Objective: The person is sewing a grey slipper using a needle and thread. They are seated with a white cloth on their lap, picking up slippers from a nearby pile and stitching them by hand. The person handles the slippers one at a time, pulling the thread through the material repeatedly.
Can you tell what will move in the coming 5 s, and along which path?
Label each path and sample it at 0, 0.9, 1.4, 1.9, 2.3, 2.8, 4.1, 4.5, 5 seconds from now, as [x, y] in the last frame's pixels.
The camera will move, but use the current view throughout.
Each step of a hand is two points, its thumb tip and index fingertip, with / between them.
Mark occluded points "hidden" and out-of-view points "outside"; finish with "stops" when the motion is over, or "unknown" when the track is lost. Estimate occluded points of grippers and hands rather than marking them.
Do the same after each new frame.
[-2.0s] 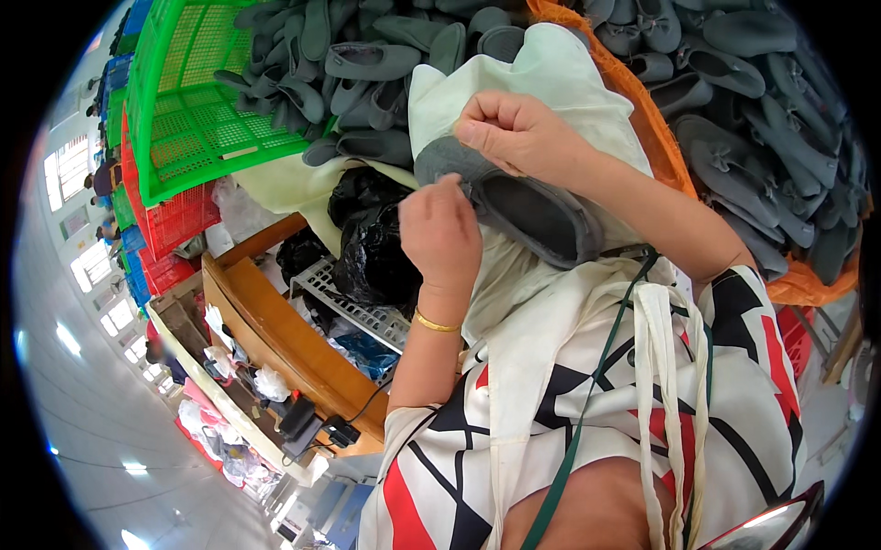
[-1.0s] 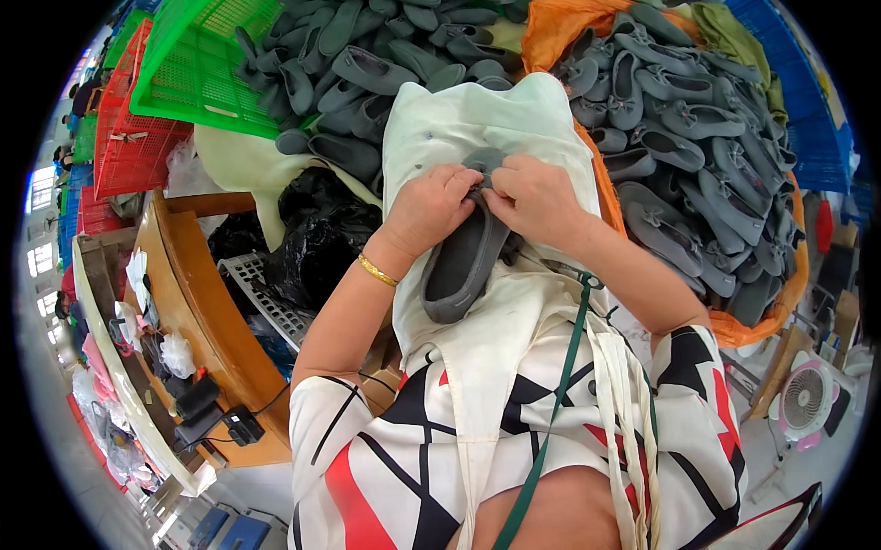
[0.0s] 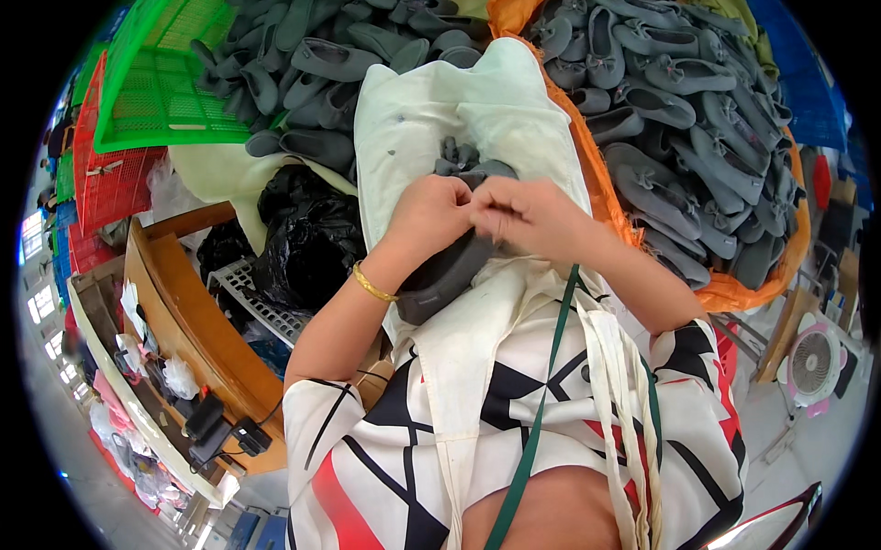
grey slipper: [452, 256] [455, 251] [451, 251] [457, 249] [460, 247] [471, 243] [474, 209] stops
left hand: [478, 208]/[465, 209] [459, 198]/[454, 198] [463, 207]/[457, 206] [460, 206]/[454, 199] [472, 205]/[464, 193] [483, 206]/[482, 166] [503, 255]/[501, 250] stops
right hand: [484, 216]/[484, 213] [490, 196]/[485, 192] [478, 203]/[471, 200] [493, 183]/[489, 179] [494, 183]/[491, 180] [521, 182]/[517, 177] [503, 217]/[513, 206] stops

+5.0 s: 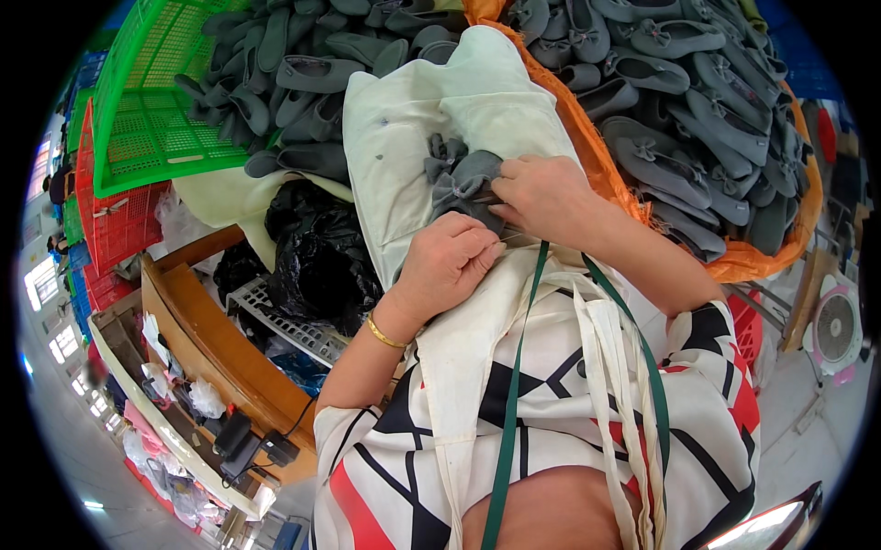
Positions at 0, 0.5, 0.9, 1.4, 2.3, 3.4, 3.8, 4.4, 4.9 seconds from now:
grey slipper: [464, 203] [462, 204] [473, 218] [464, 252] [428, 232] [406, 286] [428, 255] hidden hidden
left hand: [499, 249]/[492, 245] [499, 249]/[494, 245] [478, 225]/[479, 229] [466, 210]/[474, 211] [435, 226]/[440, 235] [435, 272]/[432, 278] [456, 268]/[456, 263] [396, 192]/[399, 207] [400, 178]/[362, 142]
right hand: [501, 210]/[510, 199] [493, 208]/[503, 198] [515, 206]/[520, 189] [477, 167]/[469, 178] [484, 206]/[478, 173] [455, 277]/[448, 238] [478, 244]/[487, 215] [732, 121]/[712, 114] [521, 110]/[525, 72]

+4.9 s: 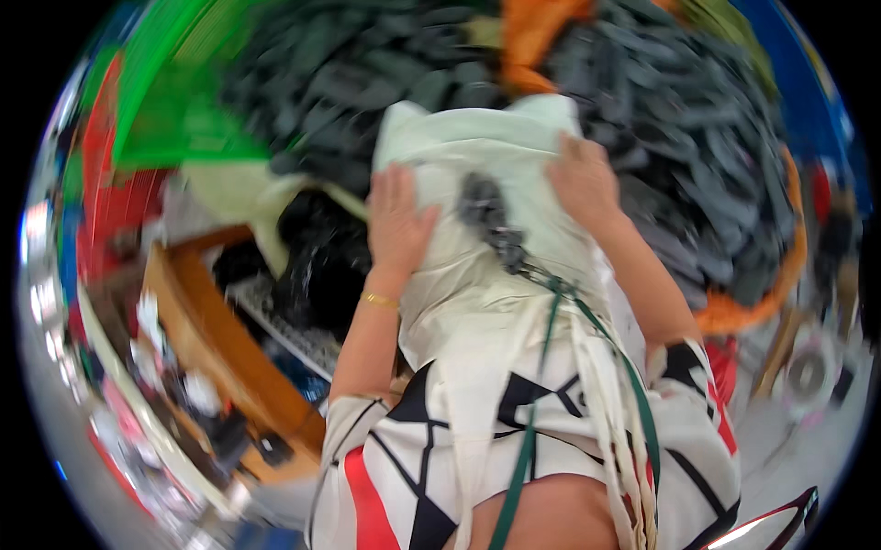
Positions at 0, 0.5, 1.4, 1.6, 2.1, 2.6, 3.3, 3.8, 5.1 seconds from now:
sewing needle and thread: hidden hidden hidden hidden hidden [348, 231] [385, 173] [447, 174] [467, 176]
left hand: [438, 208]/[410, 167] [391, 257]/[385, 247] [413, 232]/[408, 223] [419, 227]/[416, 217] [385, 223]/[388, 227] [327, 234]/[334, 237] [346, 186]/[341, 175] [434, 195]/[450, 209] [470, 188]/[473, 181]
right hand: [557, 167]/[568, 134] [615, 145]/[614, 134] [563, 142]/[557, 140] [564, 142]/[558, 142] [551, 141]/[546, 138] [487, 152]/[480, 141] [427, 163]/[426, 168] [448, 147]/[451, 155] [476, 163]/[469, 167]

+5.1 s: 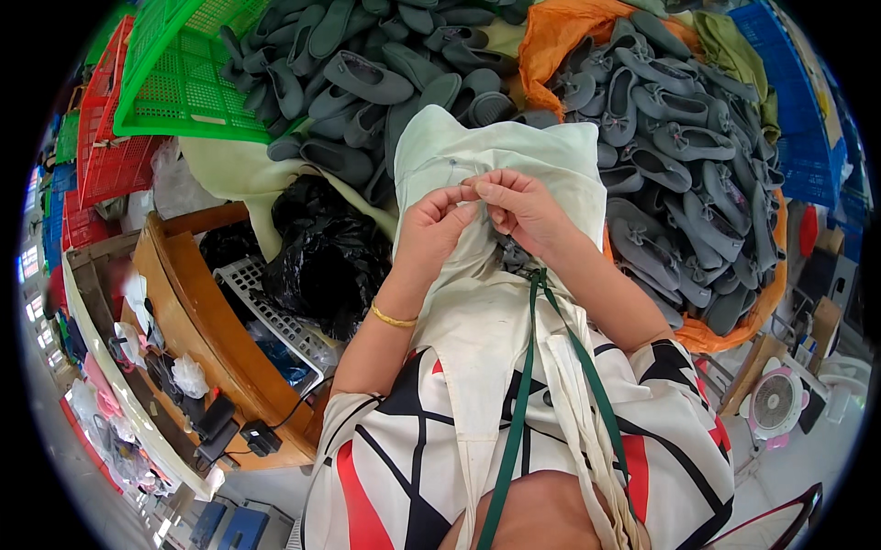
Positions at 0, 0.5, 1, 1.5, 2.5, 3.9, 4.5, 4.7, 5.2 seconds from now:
sewing needle and thread: [474, 195] [477, 199] [477, 201] [473, 201] [475, 207] [454, 205] [460, 206] [455, 205] [447, 225]
left hand: [475, 207]/[477, 200] [475, 208]/[479, 202] [474, 210]/[479, 205] [469, 210]/[475, 206] [467, 216]/[470, 211] [444, 203]/[447, 202] [447, 209]/[451, 206] [427, 216]/[433, 212] [423, 214]/[436, 229]
right hand: [484, 184]/[476, 187] [487, 187]/[478, 190] [483, 189]/[477, 193] [478, 191]/[477, 195] [479, 195]/[478, 200] [476, 194]/[475, 201] [474, 193]/[473, 201] [479, 196]/[479, 204] [458, 221]/[462, 226]

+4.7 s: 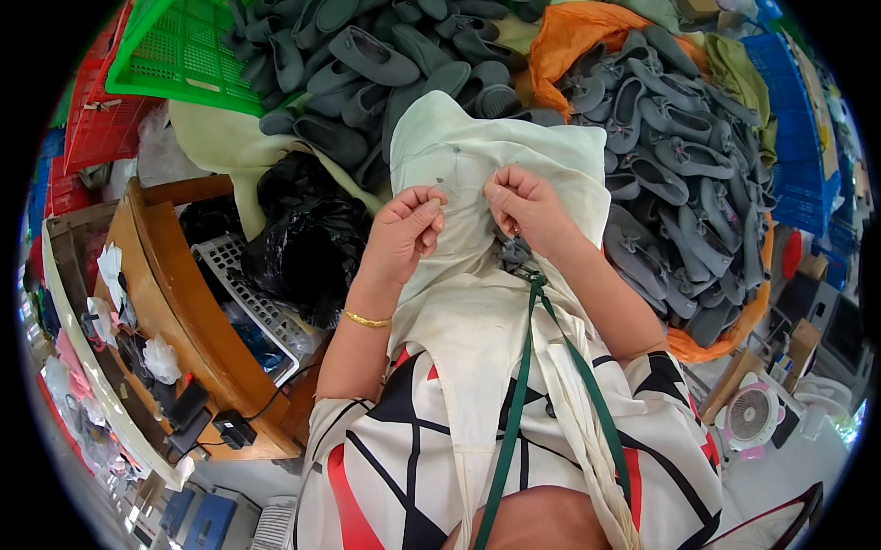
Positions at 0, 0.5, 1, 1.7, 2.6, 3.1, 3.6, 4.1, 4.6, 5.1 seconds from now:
sewing needle and thread: [464, 194] [455, 213] [452, 228] [453, 210] [453, 215] [453, 215] [457, 210] [455, 212] [462, 211] [465, 208]
left hand: [434, 202]/[440, 198] [430, 200]/[442, 217] [457, 250]/[453, 249] [449, 220]/[449, 207] [439, 206]/[443, 204] [436, 200]/[440, 202] [438, 202]/[442, 203] [437, 205]/[446, 208] [451, 201]/[457, 208] [451, 196]/[456, 202]
right hand: [490, 187]/[489, 195] [467, 211]/[470, 216] [452, 217]/[453, 221] [463, 222]/[463, 219] [471, 226]/[472, 221] [471, 230]/[475, 227] [474, 220]/[476, 213] [464, 219]/[464, 219] [470, 208]/[471, 218] [475, 203]/[472, 206]

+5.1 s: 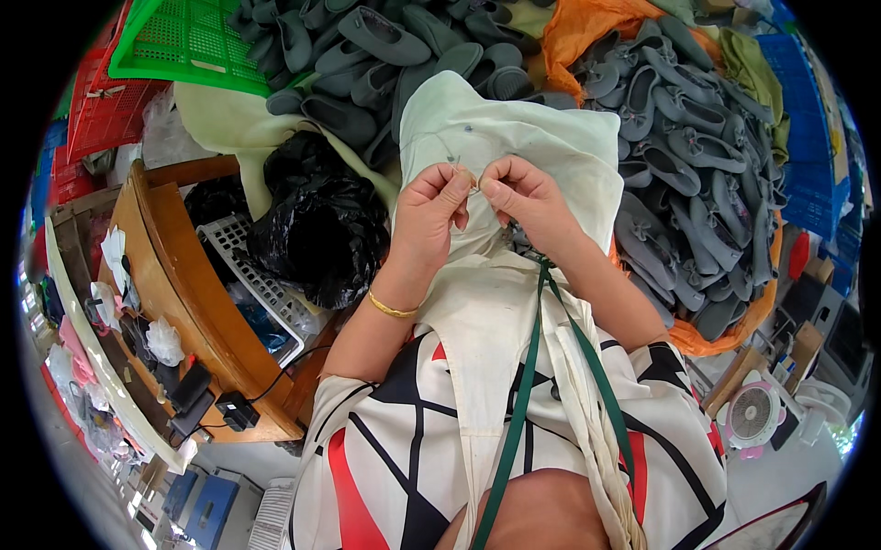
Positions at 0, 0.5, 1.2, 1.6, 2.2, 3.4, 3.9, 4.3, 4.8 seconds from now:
sewing needle and thread: [476, 187] [455, 188] [438, 168] [454, 179] [395, 182] [415, 190] [440, 154] [450, 109] [558, 134]
left hand: [462, 174]/[468, 181] [442, 177]/[441, 172] [392, 161]/[400, 167] [437, 177]/[444, 173] [352, 215]/[357, 220] [335, 214]/[338, 221] [369, 209]/[369, 224] [300, 191]/[315, 201] [382, 181]/[385, 189]
right hand: [487, 183]/[484, 186] [466, 220]/[473, 217] [638, 259]/[642, 254] [466, 183]/[461, 176] [423, 143]/[431, 150] [571, 111]/[580, 97] [669, 13]/outside unknown

